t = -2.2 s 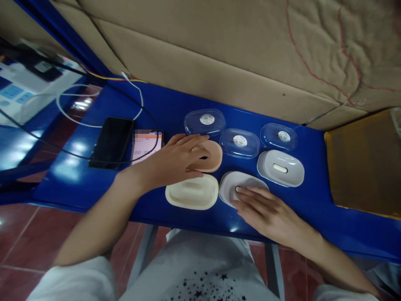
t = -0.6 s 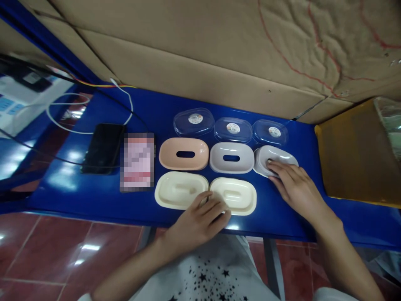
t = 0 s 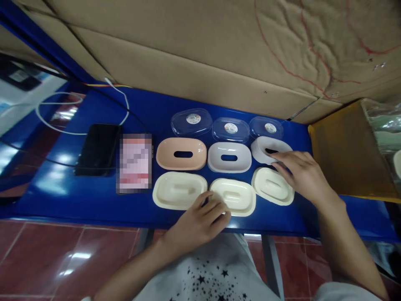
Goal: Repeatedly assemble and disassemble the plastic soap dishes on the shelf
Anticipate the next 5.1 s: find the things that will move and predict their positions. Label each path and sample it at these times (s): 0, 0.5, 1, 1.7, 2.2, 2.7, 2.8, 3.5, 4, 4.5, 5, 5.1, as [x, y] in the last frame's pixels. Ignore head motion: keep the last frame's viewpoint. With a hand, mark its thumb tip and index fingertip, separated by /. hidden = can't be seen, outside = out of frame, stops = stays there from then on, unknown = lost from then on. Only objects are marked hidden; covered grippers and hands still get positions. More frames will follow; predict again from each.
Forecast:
peach slotted soap tray: [182, 154] [182, 154] [182, 154] [185, 166] [186, 187] [188, 183] [186, 183] [181, 176] stops
grey slotted soap tray: [229, 157] [229, 157] [229, 157] [229, 157] [229, 157] [230, 158] [229, 159] [234, 180] [233, 190] [234, 186] [232, 179] [232, 179]
grey slotted soap tray: [271, 151] [271, 154] [271, 154] [271, 154] [271, 154] [271, 154] [271, 154] [271, 154] [271, 154] [271, 153] [287, 172] [286, 180]
cream soap dish base: [180, 191] [180, 191] [182, 190] [182, 176] stops
cream soap dish base: [233, 197] [233, 199] [233, 199] [233, 199] [233, 199] [233, 199] [233, 199] [234, 202] [232, 190] [233, 185] [234, 180] [234, 180]
cream soap dish base: [273, 186] [270, 186] [271, 189] [271, 189] [271, 189] [271, 189] [271, 189] [271, 189] [273, 183] [273, 171] stops
left hand: [221, 215]/[228, 214] [204, 218]/[215, 213] [178, 209]/[185, 204] [188, 190]/[187, 164] [190, 201]/[194, 175] [185, 200]/[192, 181] [186, 199]/[193, 181] [221, 208]/[241, 201] [217, 204]/[226, 198] [232, 202]/[241, 194] [230, 199]/[240, 190] [231, 200]/[241, 191]
right hand: [276, 167]/[270, 157] [265, 180]/[258, 171] [212, 178]/[203, 173] [207, 182]/[195, 188] [234, 201]/[225, 193] [242, 184]/[235, 174] [243, 180]/[236, 170] [253, 201]/[241, 192] [264, 203]/[261, 188] [278, 172]/[273, 158] [296, 190]/[291, 180] [296, 200]/[292, 192]

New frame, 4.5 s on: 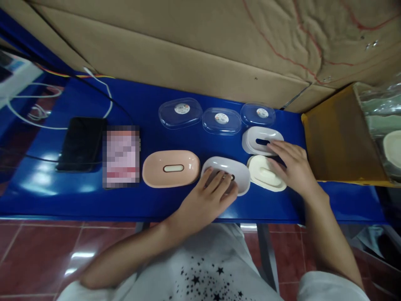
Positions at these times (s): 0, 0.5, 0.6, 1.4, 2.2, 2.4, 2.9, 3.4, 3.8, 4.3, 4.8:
peach slotted soap tray: [171, 169] [171, 169] [171, 169] [171, 169] [171, 169] [171, 169] [171, 169] [171, 169] [171, 169] [171, 165] [173, 159]
grey slotted soap tray: [263, 142] [277, 161] [277, 169] [277, 180] [268, 160] stops
clear lid with sticker: [180, 113] [180, 113] [180, 113] [180, 113] [185, 112] [184, 115] [179, 138] [172, 167] [173, 167] [172, 163] [173, 157]
clear lid with sticker: [222, 121] [222, 121] [222, 121] [222, 121] [222, 121] [223, 121] [233, 133] [221, 166] [220, 167] [219, 165] [222, 167]
left hand: [225, 193]/[233, 185] [222, 191]/[233, 181] [223, 191]/[234, 182] [220, 190]/[230, 184] [187, 124]/[193, 100] [188, 126]/[192, 104] [178, 157]/[180, 133] [168, 184]/[178, 166] [170, 185]/[179, 166] [170, 180]/[178, 161] [170, 175]/[180, 156]
right hand: [271, 162]/[266, 147] [289, 178]/[283, 168] [289, 188]/[284, 180] [280, 198]/[277, 188] [255, 144]/[247, 129] [231, 137]/[224, 111] [233, 150]/[227, 122] [230, 182]/[216, 159] [227, 182]/[214, 159] [226, 180]/[214, 158] [236, 171]/[227, 145]

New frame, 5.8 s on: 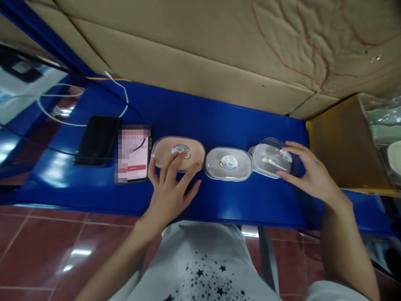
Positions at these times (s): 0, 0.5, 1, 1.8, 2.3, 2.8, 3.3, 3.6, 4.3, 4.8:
peach slotted soap tray: [179, 156] [179, 156] [179, 156] [179, 156] [180, 154] [182, 139] [188, 140] stops
grey slotted soap tray: [271, 162] [271, 162] [274, 179] [272, 179] [277, 182] stops
cream soap dish base: [268, 161] [268, 161] [272, 177] stops
clear lid with sticker: [179, 154] [179, 154] [179, 154] [179, 154] [180, 152] [183, 137] [189, 135] [194, 105] [190, 107] [190, 107]
clear lid with sticker: [229, 163] [229, 163] [229, 163] [229, 163] [229, 163] [226, 168] [227, 163] [240, 125] stops
clear lid with sticker: [278, 156] [274, 164] [276, 176] [274, 177] [279, 179] [279, 179] [279, 179] [279, 179] [276, 178] [290, 143]
left hand: [197, 179]/[200, 164] [196, 180]/[200, 163] [186, 172]/[194, 161] [183, 170]/[193, 158] [184, 170]/[188, 149] [188, 152]/[191, 127] [197, 148]/[193, 123] [205, 105]/[192, 90] [193, 129]/[199, 113] [200, 189]/[212, 179]
right hand: [278, 172]/[281, 150] [273, 178]/[275, 156] [275, 190]/[275, 165] [269, 192]/[279, 166] [273, 194]/[281, 166] [238, 188]/[227, 166] [239, 184]/[233, 161] [245, 142]/[244, 124] [273, 184]/[270, 149] [280, 160]/[283, 127]

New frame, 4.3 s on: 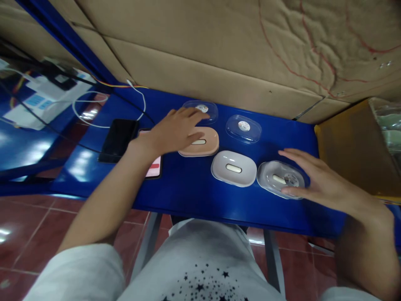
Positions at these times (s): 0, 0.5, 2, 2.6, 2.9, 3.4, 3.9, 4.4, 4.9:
peach slotted soap tray: [199, 142] [199, 142] [190, 139] [197, 133] stops
grey slotted soap tray: [234, 169] [234, 169] [240, 166] [237, 151] stops
grey slotted soap tray: [280, 180] [280, 180] [280, 180] [280, 180] [281, 180] [284, 183] [284, 158] stops
cream soap dish base: [199, 142] [199, 142] [199, 142] [199, 142] [192, 167] stops
cream soap dish base: [234, 169] [234, 169] [234, 169] [234, 169] [234, 169] [234, 169] [236, 198] [235, 191] [234, 189]
clear lid with sticker: [283, 179] [296, 146] [290, 142] stops
left hand: [203, 131]/[209, 116] [208, 187]/[219, 179] [190, 153]/[199, 147] [197, 147]/[204, 141] [195, 179]/[197, 165] [199, 185]/[207, 175] [223, 211]/[232, 208] [229, 206]/[234, 202] [202, 188]/[209, 179]
right hand: [280, 186]/[277, 151] [287, 162]/[291, 131] [246, 182]/[236, 173] [247, 169]/[240, 160] [274, 197]/[273, 178] [284, 199]/[277, 184] [282, 172]/[276, 160] [279, 170]/[273, 159] [251, 171]/[242, 161]

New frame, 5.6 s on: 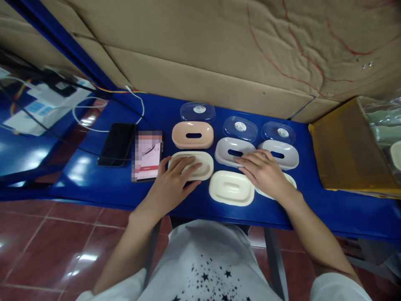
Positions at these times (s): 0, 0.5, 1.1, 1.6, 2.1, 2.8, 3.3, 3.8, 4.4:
peach slotted soap tray: [193, 135] [193, 135] [193, 135] [193, 135] [196, 131] [190, 160] [193, 166] [194, 166] [204, 169]
grey slotted soap tray: [235, 153] [236, 183] [229, 190] [233, 177] [235, 165] [236, 165] [237, 165] [240, 163] [247, 155]
cream soap dish base: [191, 166] [191, 165] [191, 165] [190, 163] [190, 163] [190, 163] [192, 164] [194, 166] [203, 169]
cream soap dish base: [232, 188] [232, 188] [229, 192] [232, 177] [234, 165] [235, 165] [237, 165] [240, 164] [249, 155]
left hand: [197, 178]/[202, 165] [197, 177]/[202, 164] [196, 176]/[201, 162] [191, 154]/[195, 139] [197, 141]/[195, 133] [186, 173]/[188, 160] [191, 178]/[197, 166] [191, 181]/[202, 176] [200, 183]/[209, 180]
right hand: [242, 167]/[235, 161] [247, 203]/[232, 193] [234, 213]/[222, 204] [240, 196]/[229, 187] [245, 181]/[238, 173] [247, 180]/[240, 173] [246, 181]/[239, 175] [248, 180]/[240, 172] [241, 158]/[240, 150]

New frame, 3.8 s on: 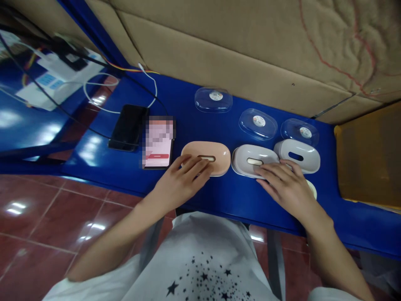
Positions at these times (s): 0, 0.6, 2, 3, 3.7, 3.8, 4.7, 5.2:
peach slotted soap tray: [206, 159] [216, 163] [216, 164] [214, 133] [211, 123] stops
grey slotted soap tray: [255, 161] [265, 154] [266, 153] [266, 153] [256, 159] [249, 161] [240, 163] [246, 161]
cream soap dish base: [207, 159] [216, 163] [213, 165] [214, 134] [211, 124] stops
cream soap dish base: [254, 161] [266, 154] [265, 154] [265, 154] [255, 159] [248, 161] hidden hidden
cream soap dish base: [310, 190] [310, 190] [310, 190] [310, 190] [310, 190] [310, 190] [310, 190] [294, 191]
clear lid with sticker: [214, 100] [214, 100] [218, 164] [215, 130] [211, 120] stops
clear lid with sticker: [258, 124] [258, 124] [258, 124] [258, 123] [263, 122] [264, 138] [241, 161] [246, 159]
left hand: [202, 174]/[214, 170] [211, 178]/[220, 175] [208, 180]/[200, 159] [209, 145]/[212, 131] [236, 178]/[243, 169] [229, 183]/[237, 172] [228, 176]/[232, 155] [238, 173]/[247, 158]
right hand: [262, 180]/[254, 171] [258, 156]/[257, 147] [222, 183]/[219, 164] [256, 133]/[253, 116] [261, 137]/[262, 117] [265, 154]/[264, 133] [260, 181]/[251, 163] [288, 205]/[287, 189]

